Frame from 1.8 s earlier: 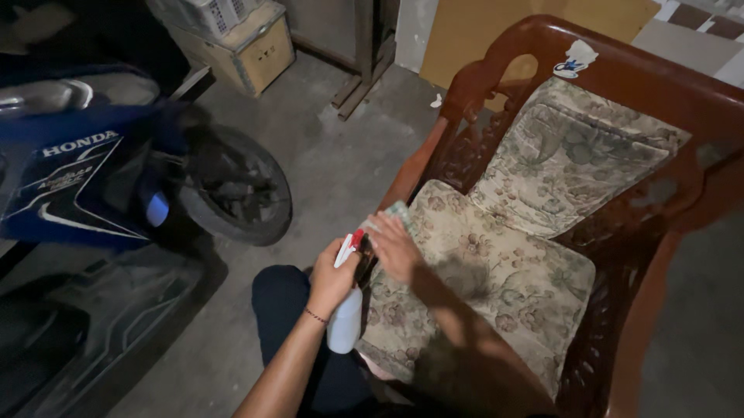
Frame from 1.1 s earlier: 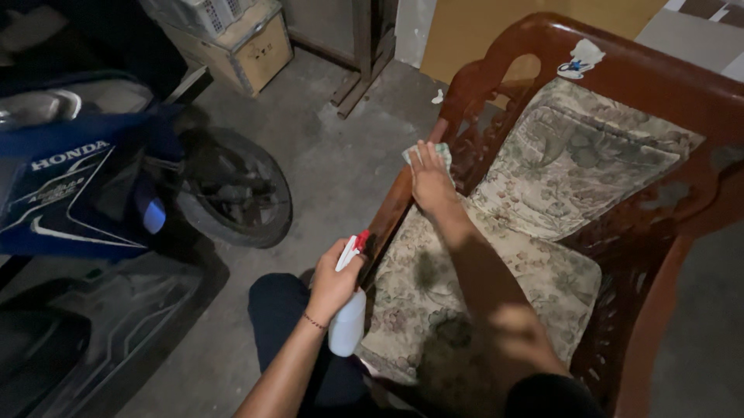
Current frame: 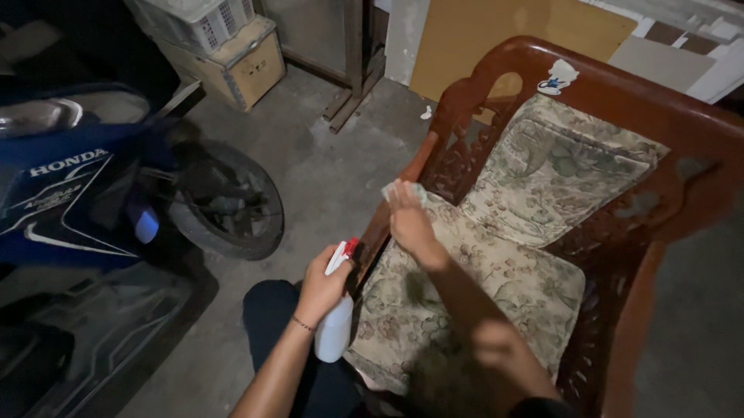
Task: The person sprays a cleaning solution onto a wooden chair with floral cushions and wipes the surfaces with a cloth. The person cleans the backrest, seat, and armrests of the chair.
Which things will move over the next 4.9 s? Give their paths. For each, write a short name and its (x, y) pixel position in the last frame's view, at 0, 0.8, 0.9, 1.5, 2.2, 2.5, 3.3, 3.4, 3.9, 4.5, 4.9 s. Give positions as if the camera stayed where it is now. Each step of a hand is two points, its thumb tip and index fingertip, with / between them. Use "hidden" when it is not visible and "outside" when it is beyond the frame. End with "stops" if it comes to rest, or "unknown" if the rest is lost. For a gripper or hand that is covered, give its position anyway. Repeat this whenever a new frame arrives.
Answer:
white spray bottle with red nozzle: (336, 308) (330, 307) (329, 308) (332, 310) (329, 301) (331, 303) (325, 314) (326, 314) (326, 319) (331, 348) (335, 328)
green checked cloth: (403, 194) (393, 209) (404, 192) (392, 237) (413, 171) (402, 188) (367, 253) (378, 229) (362, 245) (353, 264) (353, 260)
left hand: (349, 260)/(351, 253) (339, 261)/(341, 255) (339, 261)/(341, 257) (338, 266)/(341, 259) (339, 260)/(341, 253) (341, 261)/(342, 253) (335, 268)/(337, 262) (334, 268)/(335, 261) (324, 279)/(321, 270) (328, 309)/(321, 297) (328, 290)/(320, 280)
right hand: (396, 216)/(393, 187) (384, 222)/(380, 201) (390, 210)/(391, 186) (388, 244)/(406, 226) (408, 180)/(406, 162) (387, 204)/(390, 184) (365, 276)/(355, 255) (371, 247)/(364, 225) (361, 267)/(349, 249) (361, 296)/(342, 276) (353, 292)/(338, 275)

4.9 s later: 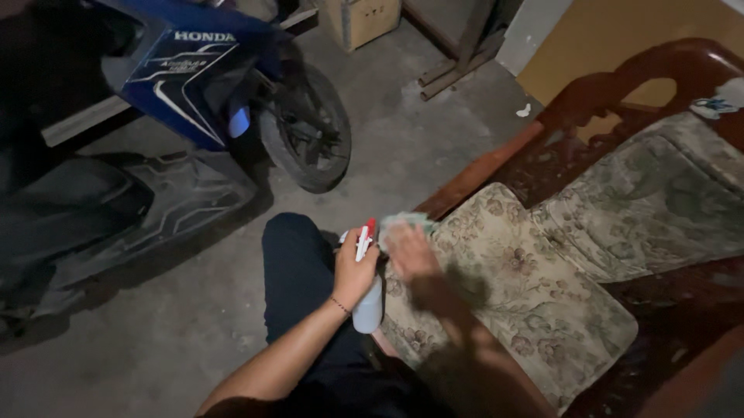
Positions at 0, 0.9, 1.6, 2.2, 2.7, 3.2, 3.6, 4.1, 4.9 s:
white spray bottle with red nozzle: (367, 283) (369, 290) (388, 270) (425, 273) (487, 311) (515, 343) (609, 346) (712, 355) (689, 289)
green checked cloth: (405, 228) (411, 231) (495, 167) (469, 186) (529, 278) (547, 322) (618, 307) (740, 198) (691, 123)
left hand: (373, 246)/(368, 234) (374, 252)/(375, 239) (396, 238)/(401, 229) (445, 244)/(449, 242) (507, 292)/(525, 278) (540, 322)/(553, 311) (617, 354)/(636, 319) (730, 210)/(739, 162) (692, 177)/(703, 134)
right hand: (394, 258)/(386, 237) (393, 258)/(388, 239) (472, 174)/(486, 154) (465, 208)/(465, 189) (528, 294)/(549, 284) (538, 341)/(566, 311) (587, 332)/(628, 320) outside (736, 263)/(738, 257)

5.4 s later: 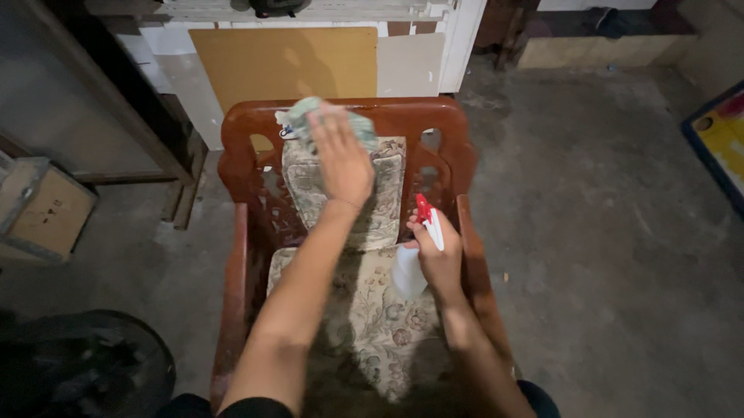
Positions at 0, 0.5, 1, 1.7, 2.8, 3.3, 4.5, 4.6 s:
white spray bottle with red nozzle: (415, 252) (418, 256) (420, 261) (398, 261) (437, 259) (460, 277) (455, 282) (455, 281)
green checked cloth: (329, 124) (350, 125) (404, 130) (321, 135) (455, 107) (452, 174) (454, 174) (451, 163)
left hand: (359, 142)/(339, 108) (368, 151)/(365, 116) (413, 169)/(425, 140) (359, 162)/(336, 123) (444, 149)/(473, 124) (440, 202)/(454, 190) (439, 199)/(460, 184) (438, 190)/(461, 174)
right hand: (417, 222)/(415, 210) (422, 228)/(419, 214) (423, 233)/(420, 217) (401, 235)/(395, 219) (450, 235)/(451, 217) (475, 245)/(475, 231) (469, 249)/(466, 242) (466, 246)/(464, 241)

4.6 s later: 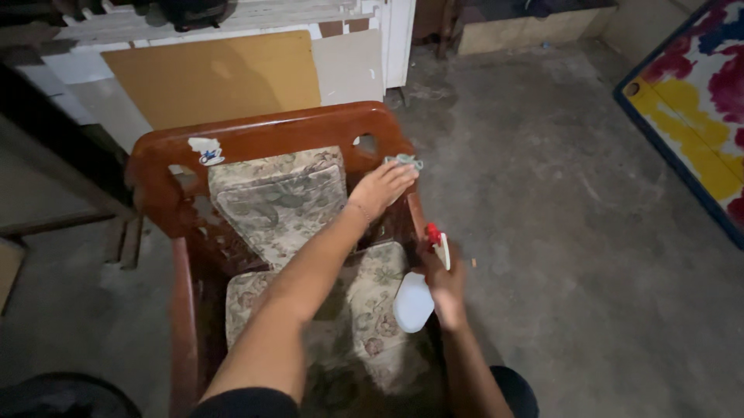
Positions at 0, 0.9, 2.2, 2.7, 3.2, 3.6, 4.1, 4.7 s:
white spray bottle with red nozzle: (420, 286) (408, 293) (351, 294) (348, 293) (351, 295) (328, 283) (317, 281) (339, 291)
green checked cloth: (403, 165) (376, 129) (175, 171) (255, 150) (255, 158) (190, 175) (193, 166) (280, 172)
left hand: (395, 193)/(415, 174) (361, 130)/(374, 96) (208, 181)/(138, 157) (283, 172)/(254, 131) (285, 182)/(253, 138) (231, 180)/(164, 158) (230, 189)/(178, 154) (291, 202)/(287, 164)
right hand: (426, 249)/(424, 244) (416, 255)/(415, 239) (353, 259)/(349, 237) (349, 260)/(345, 241) (351, 262)/(347, 239) (328, 248)/(326, 227) (314, 246)/(311, 230) (339, 257)/(334, 239)

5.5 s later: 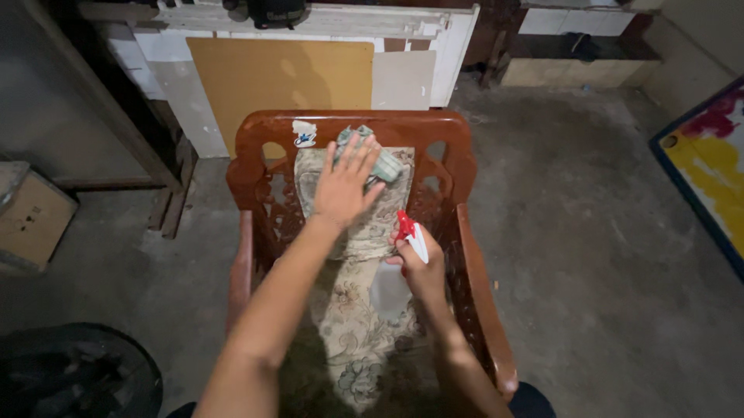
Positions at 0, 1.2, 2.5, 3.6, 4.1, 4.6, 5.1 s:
white spray bottle with red nozzle: (394, 272) (386, 261) (385, 262) (384, 264) (398, 268) (374, 256) (368, 243)
green checked cloth: (369, 154) (314, 138) (334, 149) (292, 126) (284, 136) (302, 143) (313, 139)
left hand: (380, 185)/(374, 145) (340, 165)/(316, 124) (351, 177)/(339, 135) (322, 146)/(291, 106) (298, 165)/(297, 125) (309, 173)/(313, 135) (325, 168)/(321, 128)
right hand: (400, 240)/(396, 227) (394, 231)/(391, 213) (393, 231)/(391, 213) (392, 231)/(387, 218) (405, 235)/(403, 217) (379, 227)/(375, 207) (369, 211)/(367, 191)

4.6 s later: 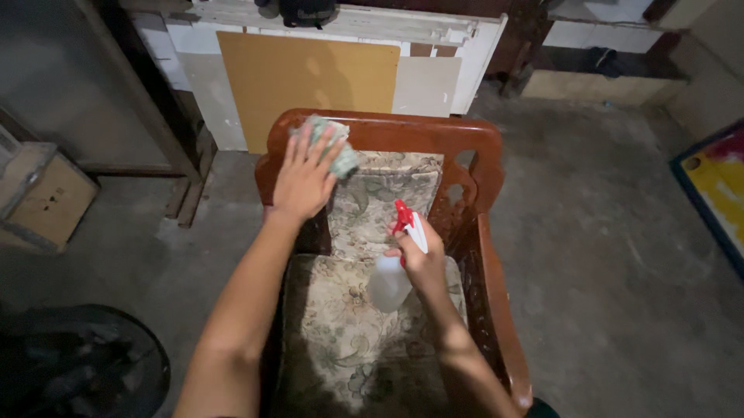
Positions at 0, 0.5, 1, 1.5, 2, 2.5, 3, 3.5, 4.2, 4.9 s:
white spray bottle with red nozzle: (394, 264) (388, 250) (389, 247) (385, 240) (373, 244) (368, 246) (368, 246) (375, 249) (388, 254) (372, 292)
green checked cloth: (329, 144) (341, 141) (313, 121) (303, 153) (326, 145) (326, 137) (313, 130) (298, 132) (308, 134) (371, 249)
left hand: (333, 175)/(341, 137) (350, 171)/(350, 131) (338, 145)/(317, 105) (313, 175)/(306, 137) (322, 170)/(334, 135) (324, 167)/(335, 129) (317, 161)/(315, 117) (300, 162)/(293, 121) (310, 156)/(306, 116) (371, 246)/(367, 236)
right hand: (401, 234)/(398, 214) (391, 217)/(390, 197) (390, 213)/(388, 196) (389, 209)/(387, 188) (376, 211)/(373, 193) (371, 214)/(368, 197) (373, 213)/(368, 196) (381, 216)/(378, 199) (392, 222)/(389, 204) (382, 272)/(379, 238)

